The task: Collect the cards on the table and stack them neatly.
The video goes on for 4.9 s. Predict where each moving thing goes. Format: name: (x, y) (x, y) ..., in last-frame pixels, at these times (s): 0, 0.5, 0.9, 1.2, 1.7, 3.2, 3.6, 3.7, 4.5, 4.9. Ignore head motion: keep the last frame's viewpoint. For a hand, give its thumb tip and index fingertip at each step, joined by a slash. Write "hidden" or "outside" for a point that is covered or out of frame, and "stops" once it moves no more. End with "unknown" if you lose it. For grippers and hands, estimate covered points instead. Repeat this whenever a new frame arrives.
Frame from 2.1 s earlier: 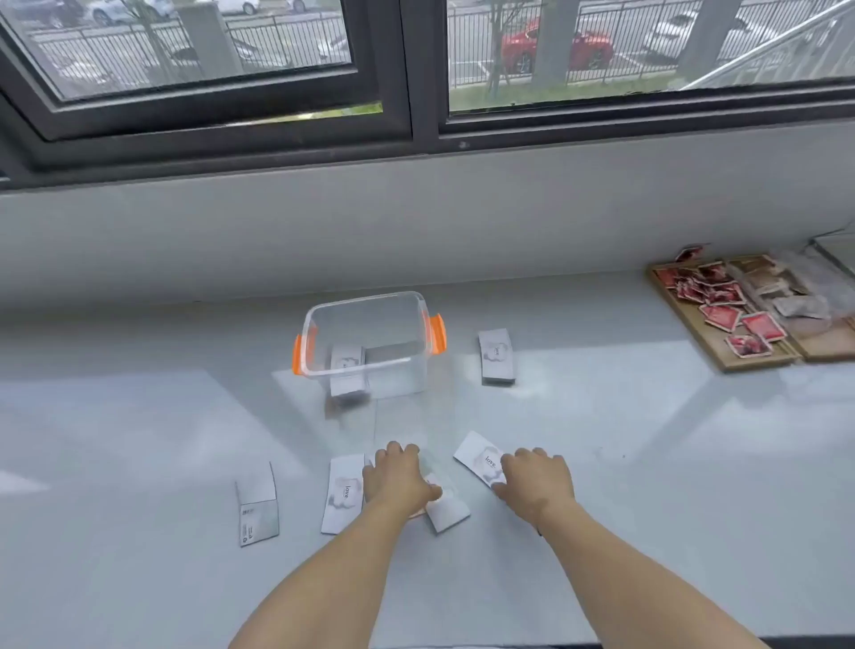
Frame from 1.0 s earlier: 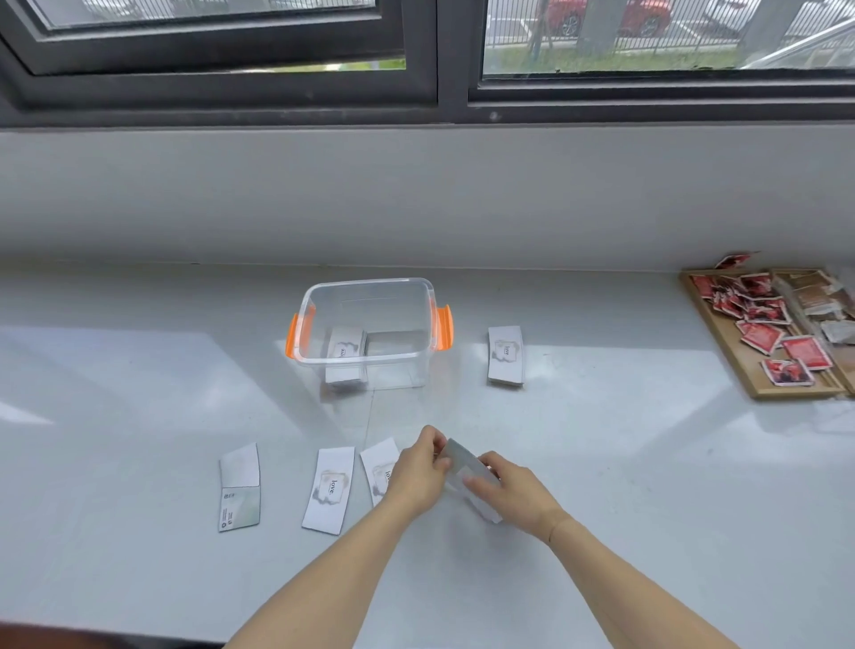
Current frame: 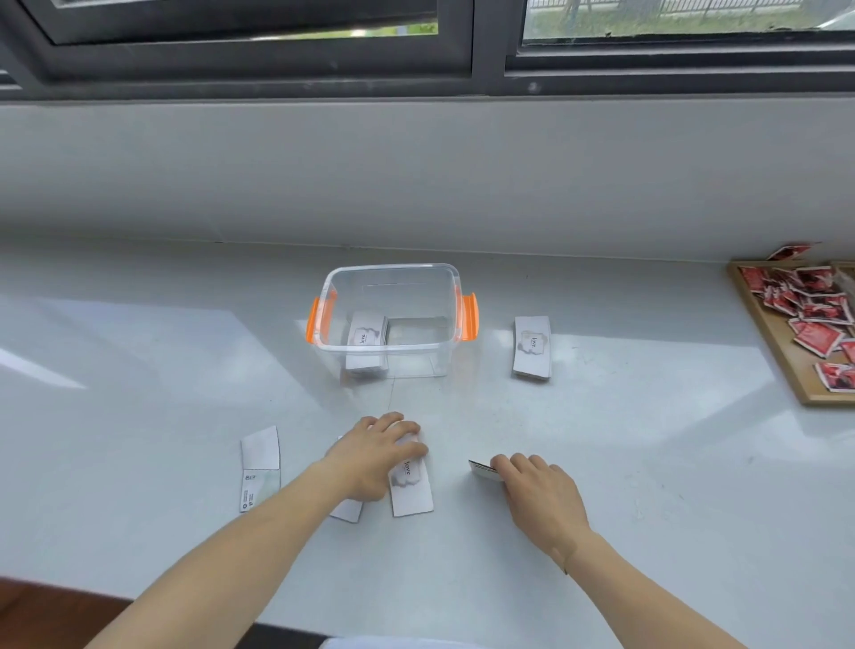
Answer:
stack of white cards: (488, 471) (481, 481) (477, 478) (485, 480) (491, 480) (471, 478) stops
white card with floral emblem: (409, 475) (412, 463) (464, 468) hidden hidden hidden hidden hidden hidden hidden
white card with floral emblem: (346, 506) (346, 506) (346, 506) (346, 506) (346, 506) (349, 483) (421, 450) (456, 460) hidden hidden
left hand: (382, 469)/(423, 444) (382, 438)/(399, 432) (422, 465)/(456, 452) (454, 479)/(490, 466) (473, 481)/(483, 468) (341, 481)/(357, 450) (401, 443)/(412, 437) (427, 450)/(444, 444) (427, 493)/(450, 458) (238, 472)/(295, 433)
right hand: (525, 490)/(505, 477) (498, 492)/(488, 467) (491, 502)/(485, 444) (493, 492)/(487, 446) (493, 486)/(488, 457) (482, 503)/(482, 464) (478, 499)/(479, 448) (478, 502)/(479, 443) (482, 503)/(487, 477) (481, 488)/(485, 470)

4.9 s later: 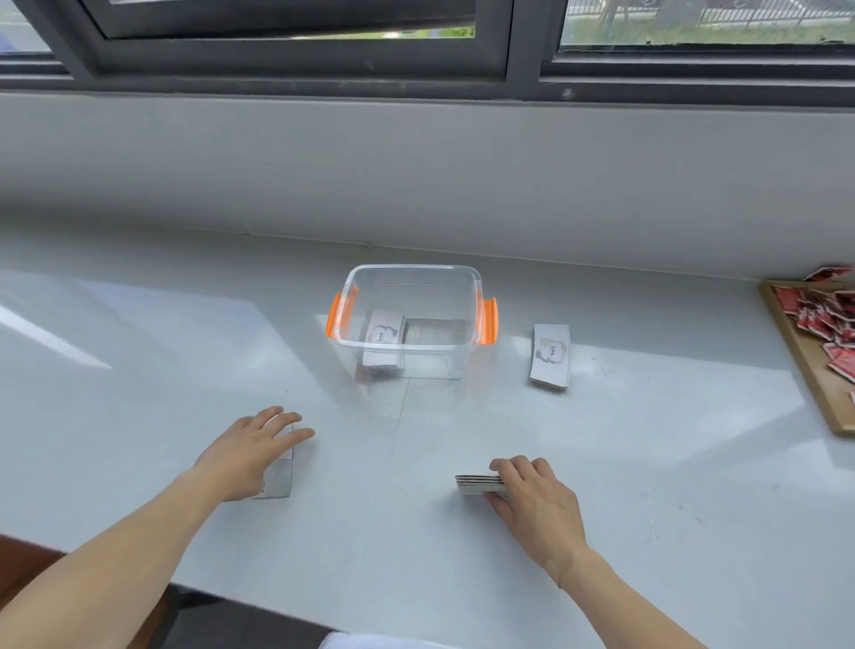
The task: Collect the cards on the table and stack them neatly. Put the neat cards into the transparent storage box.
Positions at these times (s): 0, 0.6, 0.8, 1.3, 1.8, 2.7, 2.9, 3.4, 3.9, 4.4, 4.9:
stack of white cards: (481, 484) (481, 486) (481, 485) (495, 482) (493, 482) (509, 457) (538, 416) (551, 342) (551, 346) (550, 350) (549, 371)
white and pale green card: (277, 471) (284, 463) (340, 453) hidden hidden hidden hidden hidden hidden hidden hidden
left hand: (253, 459)/(310, 425) (269, 469)/(282, 441) (306, 446)/(330, 437) (480, 471)/(500, 468) (472, 485)/(486, 464) (489, 455)/(495, 433) (524, 403)/(509, 373) (545, 343)/(538, 328) (545, 341)/(533, 336) (540, 351)/(547, 351) (539, 382)/(549, 374)
right hand: (492, 494)/(496, 476) (491, 498)/(496, 478) (491, 498)/(494, 474) (489, 492)/(496, 436) (489, 496)/(494, 469) (524, 466)/(531, 448) (545, 424)/(555, 416) (562, 350)/(566, 351) (558, 346)/(586, 346) (545, 350)/(573, 353) (538, 377)/(558, 368)

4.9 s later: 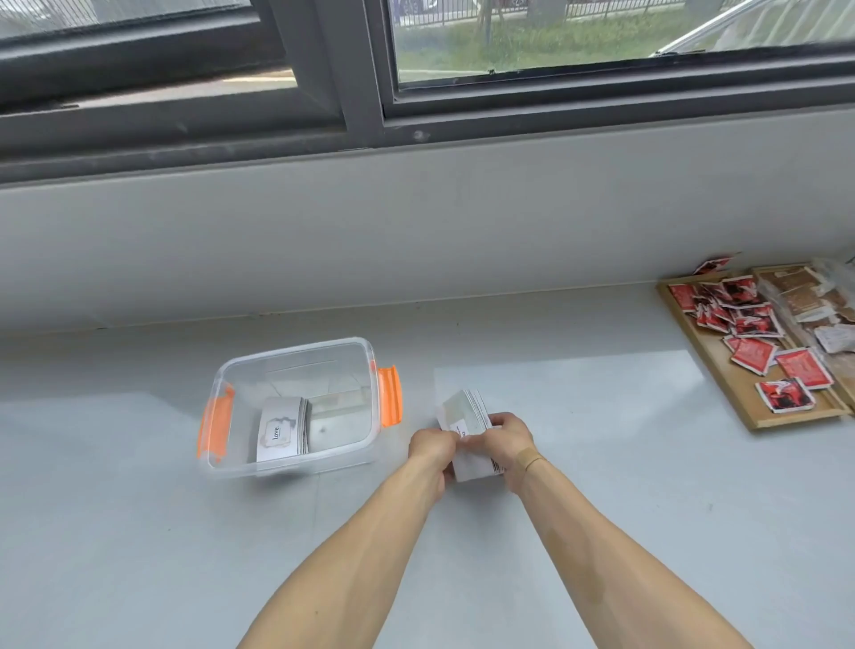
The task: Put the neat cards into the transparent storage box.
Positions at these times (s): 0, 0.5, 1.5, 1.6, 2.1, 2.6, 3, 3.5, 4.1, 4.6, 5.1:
stack of white cards: (469, 434) (442, 555) (291, 615) (296, 610) (295, 607) (294, 606) (298, 603) (299, 616) (332, 607) (336, 610) (329, 618)
left hand: (461, 450)/(470, 437) (418, 564)/(408, 532) (272, 637)/(285, 588) (276, 634)/(291, 588) (279, 627)/(296, 567) (209, 598)/(213, 554) (206, 573)/(211, 541) (276, 590)/(296, 548) (301, 638)/(323, 568) (298, 648)/(319, 584) outside/(312, 594)
right hand: (458, 444)/(479, 426) (438, 581)/(444, 532) (316, 638)/(285, 597) (315, 642)/(290, 600) (312, 644)/(314, 612) (311, 646)/(315, 610) (313, 642)/(318, 607) (320, 637)/(322, 608) (316, 639)/(337, 560) (356, 624)/(382, 570) (335, 630)/(352, 569)

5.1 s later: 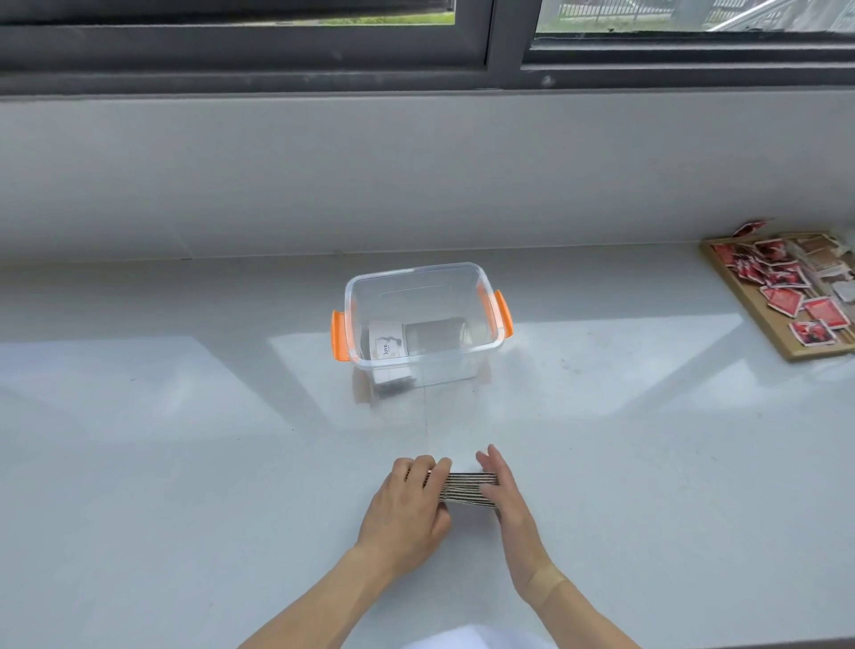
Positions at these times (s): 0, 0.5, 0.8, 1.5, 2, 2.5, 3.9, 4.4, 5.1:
stack of white cards: (466, 488) (451, 485) (451, 489) (439, 489) (434, 456) (444, 470) (457, 482) (442, 462) (452, 435)
left hand: (437, 517)/(444, 473) (428, 502)/(440, 469) (424, 504)/(434, 474) (417, 504)/(428, 477) (425, 472)/(431, 433) (440, 489)/(439, 429) (460, 503)/(455, 434) (434, 476)/(443, 441) (451, 434)/(444, 409)
right hand: (476, 494)/(482, 450) (462, 495)/(454, 467) (464, 504)/(459, 477) (459, 510)/(454, 484) (435, 485)/(437, 457) (436, 493)/(435, 458) (438, 495)/(436, 461) (439, 481)/(440, 454) (446, 443)/(456, 425)

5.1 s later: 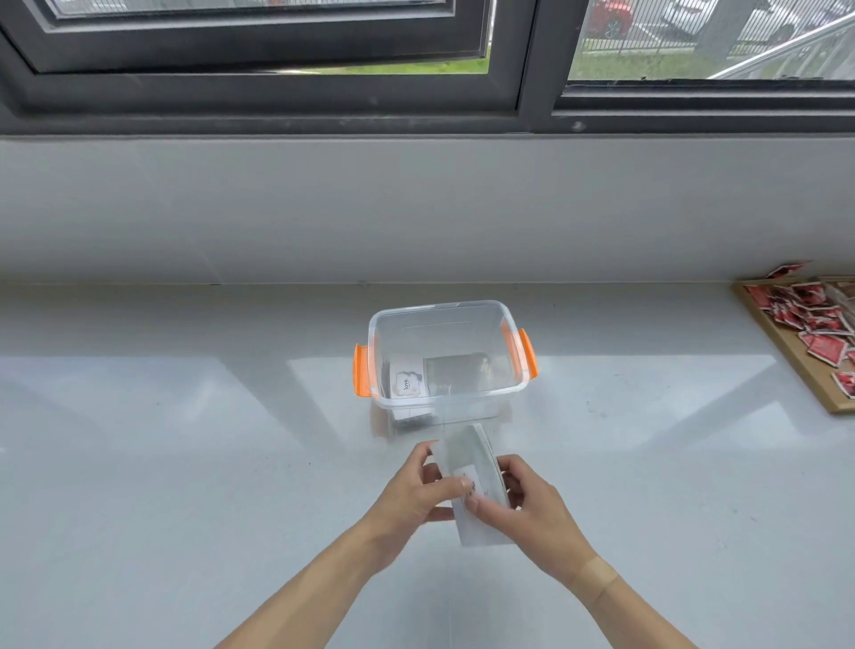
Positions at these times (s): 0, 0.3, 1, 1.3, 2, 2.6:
stack of white cards: (474, 484) (473, 401) (466, 358) (474, 371) (476, 374) (479, 376)
left hand: (473, 483)/(466, 454) (468, 404)/(471, 399) (467, 352)/(463, 360) (475, 365)/(470, 375) (473, 374)/(466, 380) (466, 380)/(461, 387)
right hand: (468, 494)/(479, 473) (504, 390)/(489, 392) (493, 315)/(490, 296) (500, 314)/(490, 295) stops

